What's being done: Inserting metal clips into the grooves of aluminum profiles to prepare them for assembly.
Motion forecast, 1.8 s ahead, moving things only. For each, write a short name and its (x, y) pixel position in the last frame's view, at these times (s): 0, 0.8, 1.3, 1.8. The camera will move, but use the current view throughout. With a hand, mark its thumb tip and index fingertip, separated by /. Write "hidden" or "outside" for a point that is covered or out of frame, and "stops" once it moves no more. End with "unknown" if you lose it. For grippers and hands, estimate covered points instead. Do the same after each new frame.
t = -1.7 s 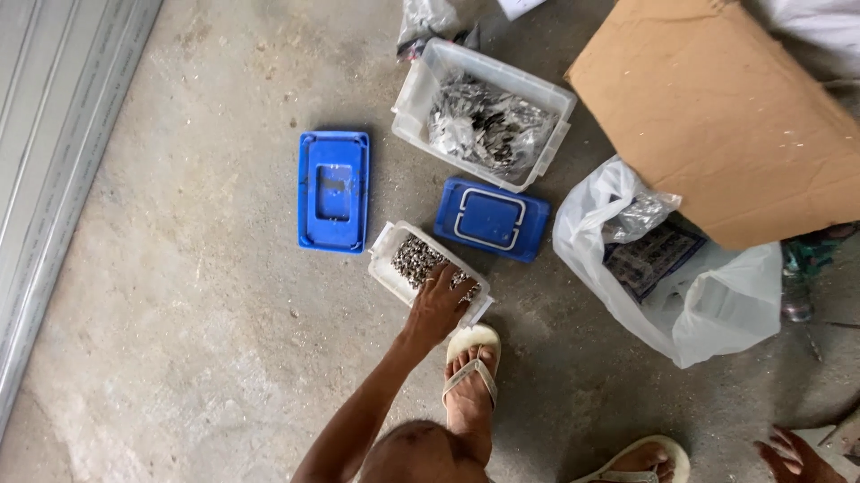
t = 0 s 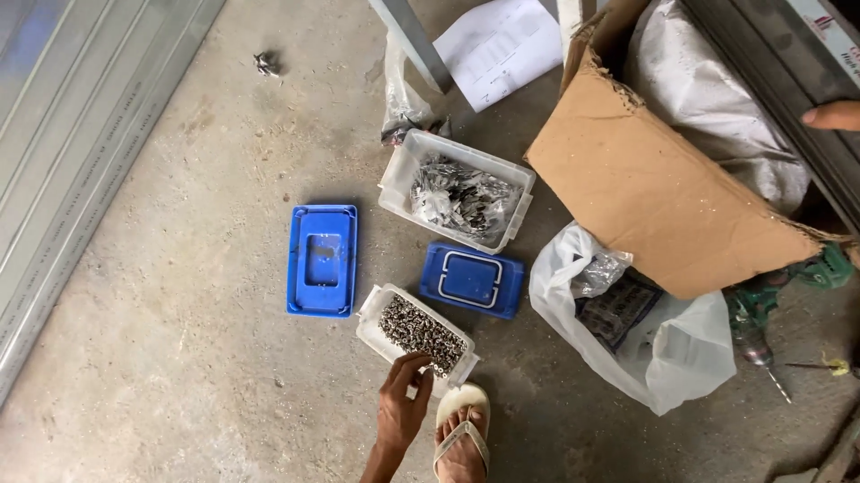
black aluminum profile with corner bracket: (800, 87) outside outside outside
right hand: (472, 394)/(470, 392) outside outside outside

